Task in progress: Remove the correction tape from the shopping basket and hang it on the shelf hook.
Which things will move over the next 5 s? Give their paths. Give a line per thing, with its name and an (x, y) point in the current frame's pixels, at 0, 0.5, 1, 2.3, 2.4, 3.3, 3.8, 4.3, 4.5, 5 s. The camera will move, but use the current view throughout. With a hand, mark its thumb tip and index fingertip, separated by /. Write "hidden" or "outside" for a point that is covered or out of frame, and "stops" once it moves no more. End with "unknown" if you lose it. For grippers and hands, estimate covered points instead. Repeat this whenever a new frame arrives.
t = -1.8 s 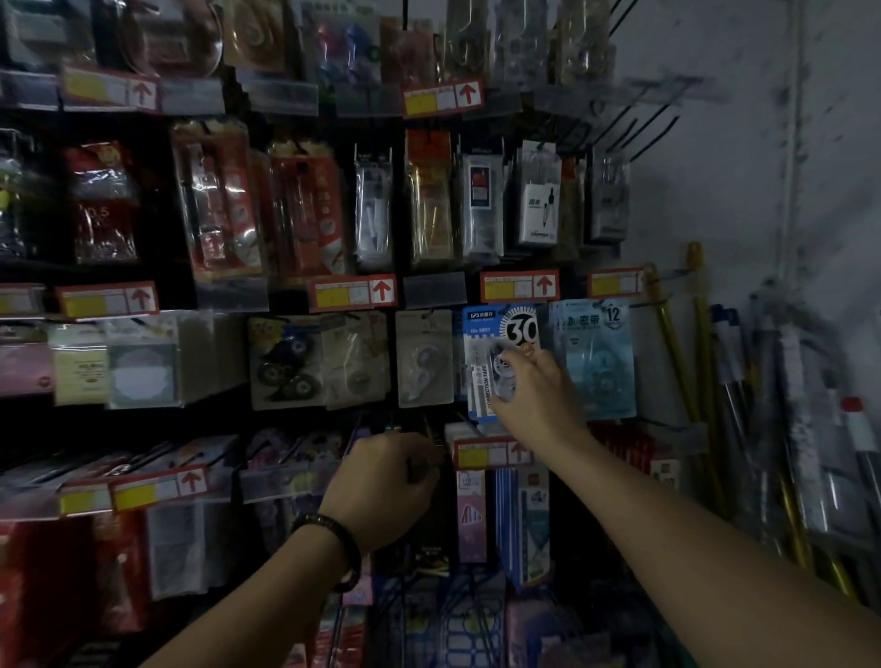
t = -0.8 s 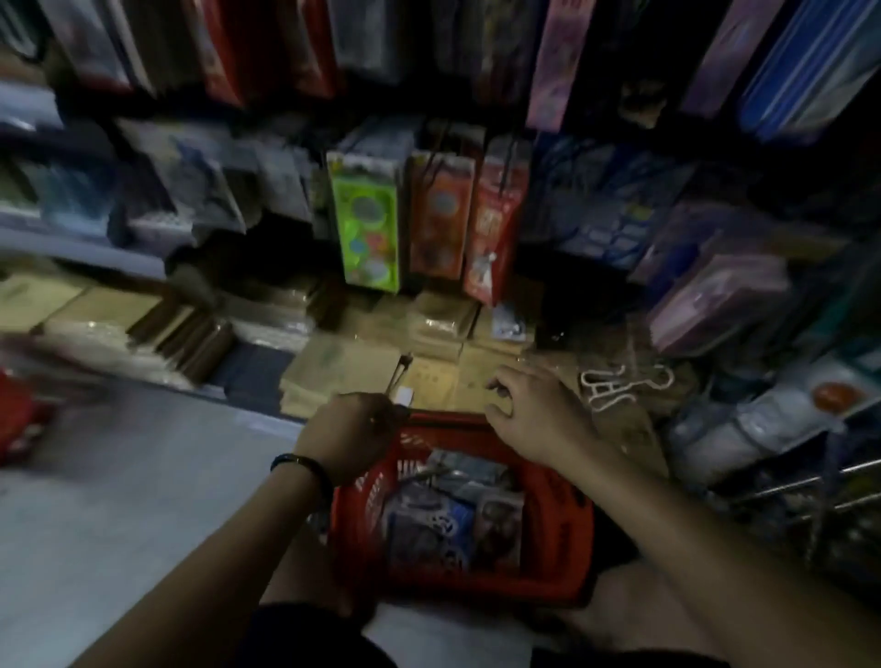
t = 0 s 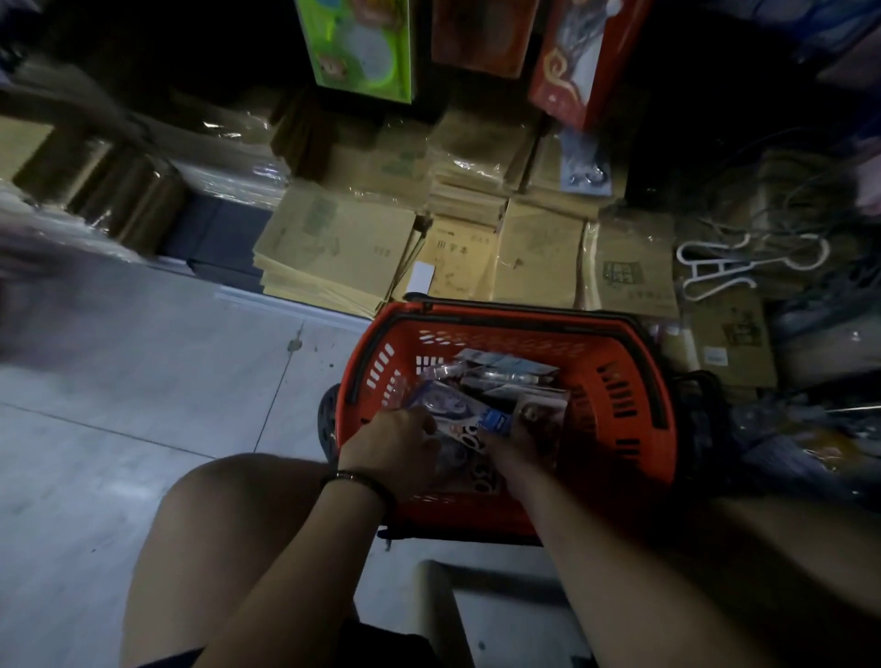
blue '30' correction tape pack: (457, 417) (465, 416) (489, 400) hidden hidden hidden hidden hidden hidden hidden
blue '30' correction tape pack: (461, 471) (464, 469) (501, 471) hidden hidden hidden hidden hidden hidden hidden
left hand: (438, 437)/(434, 427) (442, 431)/(436, 420) (482, 429)/(437, 352) unknown
right hand: (475, 430)/(499, 416) (482, 438)/(486, 428) (539, 406)/(536, 398) unknown

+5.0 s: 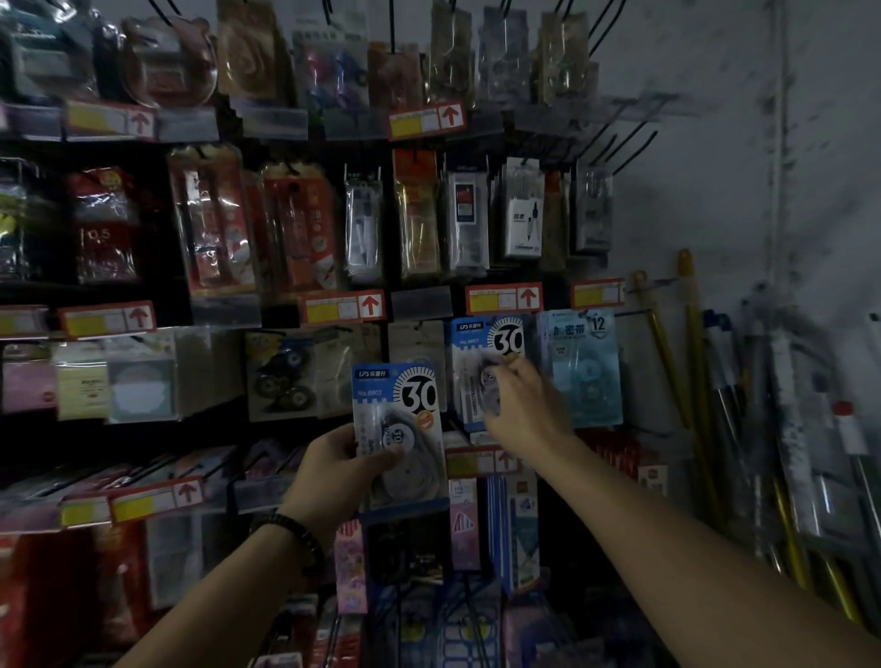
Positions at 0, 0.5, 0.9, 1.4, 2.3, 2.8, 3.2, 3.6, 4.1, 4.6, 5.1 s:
blue '30' correction tape pack: (489, 372) (501, 349) hidden hidden hidden hidden hidden hidden hidden hidden hidden
blue '30' correction tape pack: (399, 438) (454, 403) (502, 378) (489, 374) hidden hidden hidden hidden hidden hidden hidden
left hand: (400, 450)/(397, 432) (452, 417)/(451, 399) (445, 437)/(441, 412) (436, 456)/(433, 441) outside outside outside outside outside outside outside
right hand: (487, 406)/(491, 371) (456, 448)/(471, 379) (496, 418)/(516, 361) (484, 408)/(495, 361) outside outside outside outside outside outside outside

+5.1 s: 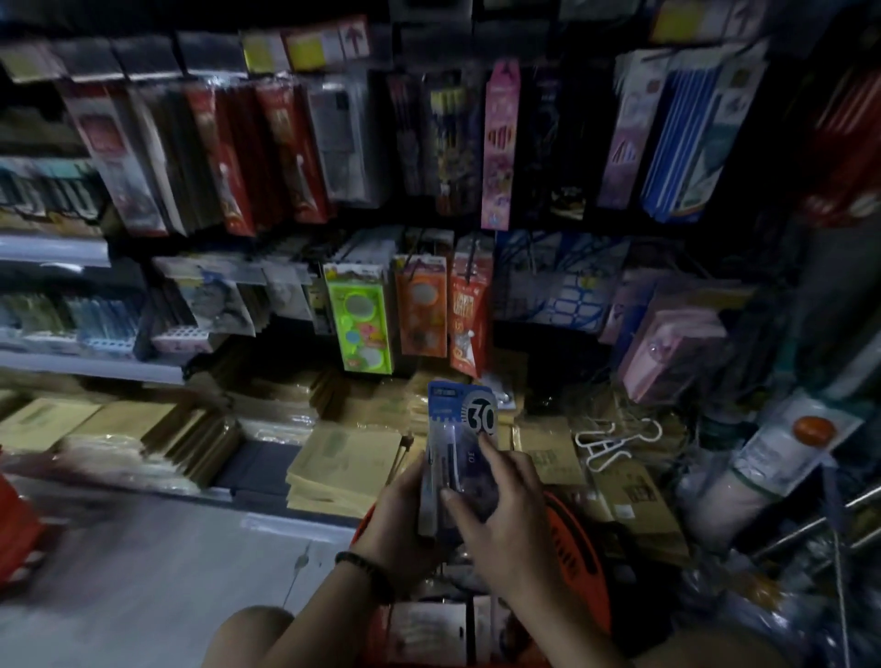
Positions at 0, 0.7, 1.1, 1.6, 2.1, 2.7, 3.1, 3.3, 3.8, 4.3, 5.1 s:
blue '30' pack with purple correction tape: (463, 459) (537, 304) (605, 172) outside outside outside outside outside hidden hidden hidden
blue '30' correction tape pack: (428, 489) (456, 329) (524, 181) outside outside outside outside outside outside outside hidden
left hand: (431, 455)/(476, 467) (468, 335)/(451, 316) (563, 201)/(540, 172) outside outside outside outside outside outside (617, 32)/(625, 20) (428, 436)/(431, 435)
right hand: (449, 488)/(481, 430) (516, 352)/(550, 294) (584, 225)/(626, 158) outside outside outside outside outside outside outside (526, 346)/(532, 337)

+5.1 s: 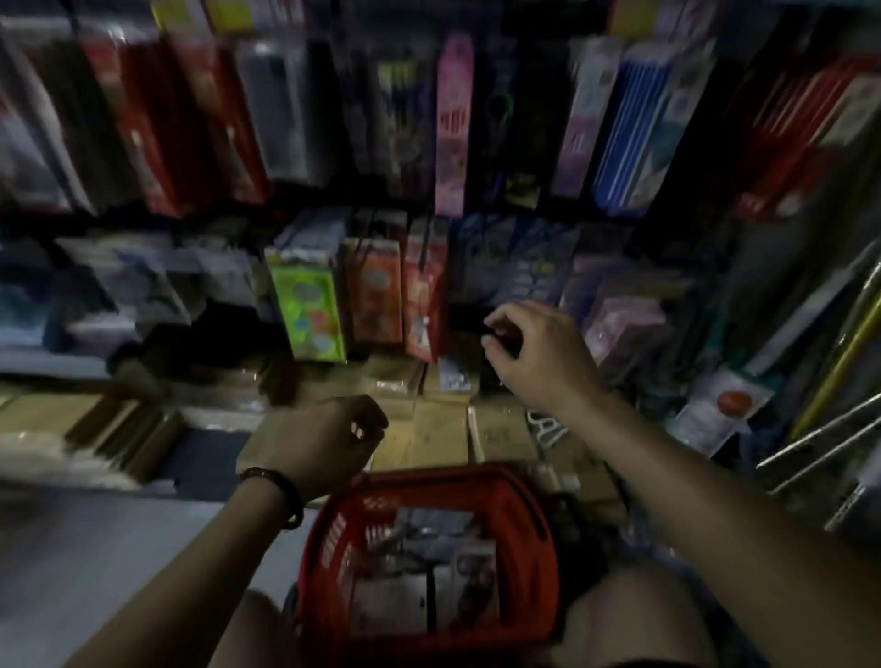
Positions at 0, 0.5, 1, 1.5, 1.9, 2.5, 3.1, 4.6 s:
white correction tape pack: hidden hidden hidden hidden (417, 515) (437, 524) (421, 508) outside
white correction tape pack: (391, 605) (391, 605) (391, 605) (396, 578) (385, 537) (377, 535) (381, 507) outside
left hand: (385, 426)/(387, 425) (378, 555)/(382, 549) (375, 575)/(373, 573) (372, 584)/(379, 530) (383, 538)/(375, 530) (380, 534)/(375, 524) (388, 508)/(392, 500) outside
right hand: (484, 335)/(491, 325) (442, 558)/(445, 556) (402, 599)/(421, 593) (413, 553)/(412, 560) (428, 512)/(428, 523) (450, 518)/(455, 524) (444, 527)/(444, 514) outside

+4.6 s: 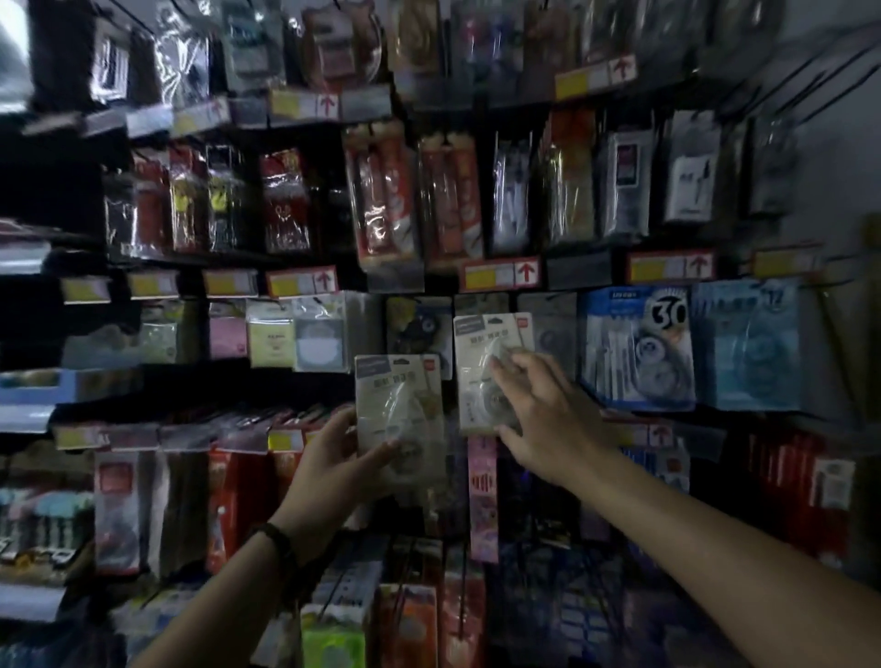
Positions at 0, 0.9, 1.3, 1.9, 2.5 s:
white correction tape pack: (494, 372) (484, 341) (483, 318) hidden hidden
white correction tape pack: (401, 420) (420, 386) (455, 382) (482, 343) (483, 346)
left hand: (396, 445)/(387, 418) (415, 402)/(409, 380) (444, 394)/(443, 376) (445, 411)/(437, 384) (437, 423)/(436, 404)
right hand: (499, 429)/(497, 359) (489, 380)/(483, 329) (455, 436)/(468, 353) (486, 399)/(492, 330) (481, 388)/(488, 328)

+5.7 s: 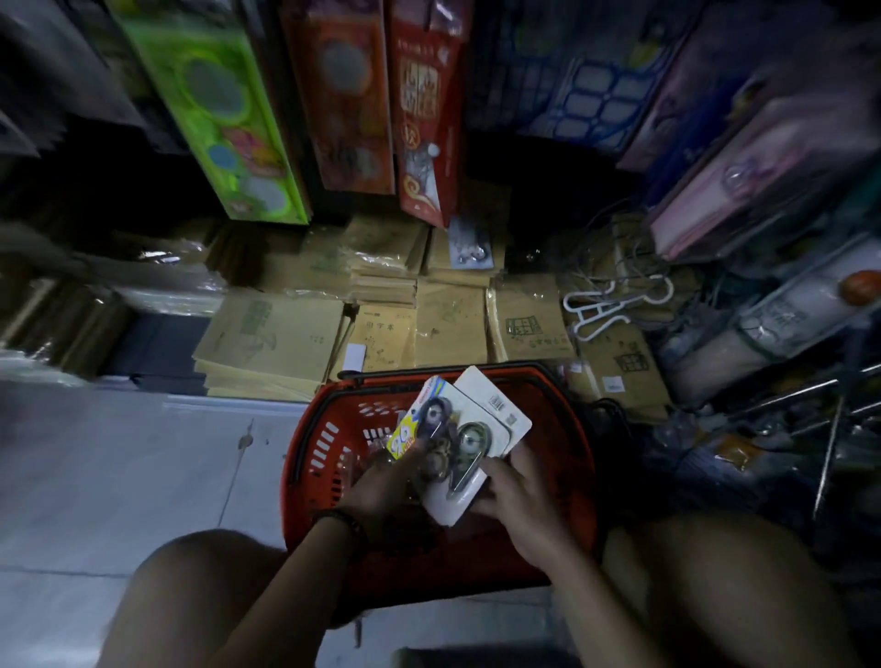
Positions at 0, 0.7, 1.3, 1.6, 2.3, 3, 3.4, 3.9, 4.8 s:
yellow '96' correction tape multipack: (493, 413) (623, 421) (555, 350) hidden hidden hidden hidden hidden hidden
yellow '96' correction tape multipack: (443, 449) (378, 438) (259, 203) hidden hidden hidden hidden hidden hidden
left hand: (425, 448)/(437, 467) (353, 420)/(352, 406) (391, 288)/(382, 218) unknown
right hand: (480, 464)/(475, 434) (612, 421)/(624, 380) (672, 333)/(506, 312) unknown

